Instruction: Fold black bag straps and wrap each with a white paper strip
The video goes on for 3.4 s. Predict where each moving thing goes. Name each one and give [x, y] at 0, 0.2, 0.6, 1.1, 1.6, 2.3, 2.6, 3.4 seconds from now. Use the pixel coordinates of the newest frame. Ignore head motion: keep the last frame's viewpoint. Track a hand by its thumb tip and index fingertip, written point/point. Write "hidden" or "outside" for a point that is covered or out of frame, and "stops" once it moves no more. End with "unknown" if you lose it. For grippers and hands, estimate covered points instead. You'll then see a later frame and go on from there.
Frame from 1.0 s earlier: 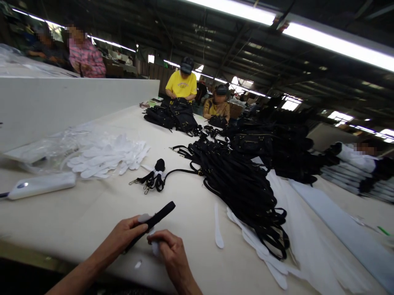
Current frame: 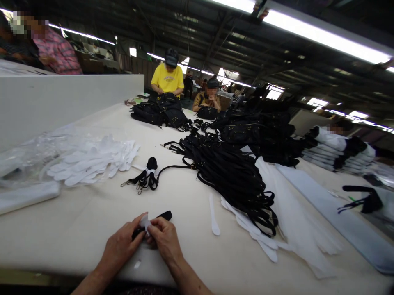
white paper strip: [145, 223] [146, 226] [147, 228] [146, 226] [146, 226] [145, 227] [145, 229] [142, 232]
right hand: [149, 227]/[146, 226] [149, 227]/[147, 229] [149, 227]/[148, 229] [150, 225]/[149, 228] [150, 225]/[149, 228] [148, 224]/[145, 228] [147, 226]/[148, 213] [146, 230]/[142, 228]

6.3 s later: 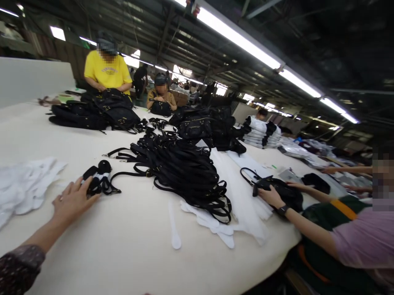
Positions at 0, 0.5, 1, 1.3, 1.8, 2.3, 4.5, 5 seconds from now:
black bag strap: [84, 179] [76, 188] stops
black bag strap: hidden hidden hidden [162, 175] [128, 220] [125, 237] [95, 279] [102, 251]

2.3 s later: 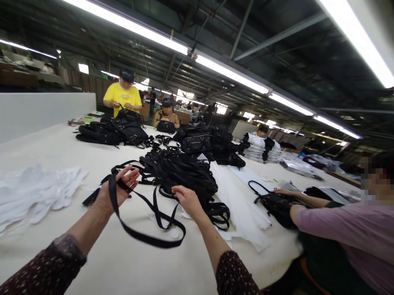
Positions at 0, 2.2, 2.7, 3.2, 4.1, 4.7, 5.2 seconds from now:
black bag strap: [139, 225] [121, 244] [126, 226] [107, 252] [114, 257] [113, 255] [119, 251]
right hand: [177, 192]/[170, 188] [126, 253]/[125, 251] [148, 213]/[145, 217] [165, 224]/[162, 228] [166, 231]/[157, 227] [161, 233]/[156, 228] [160, 237]/[155, 230]

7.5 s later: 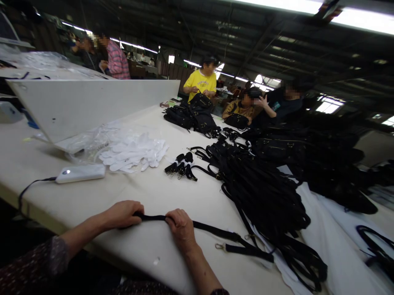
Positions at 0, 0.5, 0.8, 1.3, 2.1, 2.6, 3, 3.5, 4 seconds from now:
left hand: [138, 218]/[142, 218] [123, 221]/[124, 223] [113, 226]/[124, 221] [130, 211]/[136, 203] [128, 213]/[128, 211] [130, 215]/[131, 208] [127, 219]/[128, 214] [117, 220]/[123, 219] [131, 208]/[126, 208]

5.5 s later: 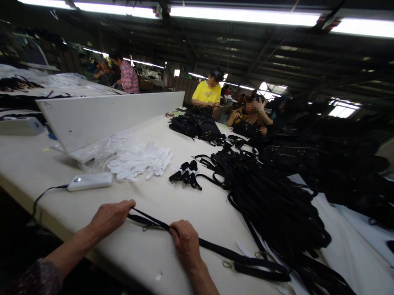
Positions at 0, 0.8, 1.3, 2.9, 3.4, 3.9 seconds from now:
black bag strap: [201, 243] [201, 243] [199, 241] [174, 235] [170, 225] [165, 219]
left hand: [130, 210]/[134, 211] [143, 224]/[145, 227] [120, 222]/[129, 216] [165, 237]/[167, 234] unknown
right hand: [173, 228]/[172, 228] [174, 228]/[171, 229] [173, 228]/[171, 228] [172, 236]/[169, 235] [217, 254]/[212, 251] [226, 267]/[213, 259]

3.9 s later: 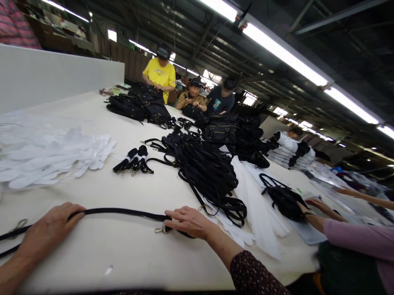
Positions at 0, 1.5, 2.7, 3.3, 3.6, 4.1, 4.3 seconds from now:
black bag strap: [111, 211] [141, 193] [129, 204] [122, 206] [116, 209] [113, 211] [105, 213]
right hand: [176, 224]/[166, 224] [141, 226]/[136, 229] [137, 231]/[138, 224] [128, 207]/[129, 199] [121, 211]/[121, 209] [122, 209]/[121, 209] [123, 208]/[123, 208]

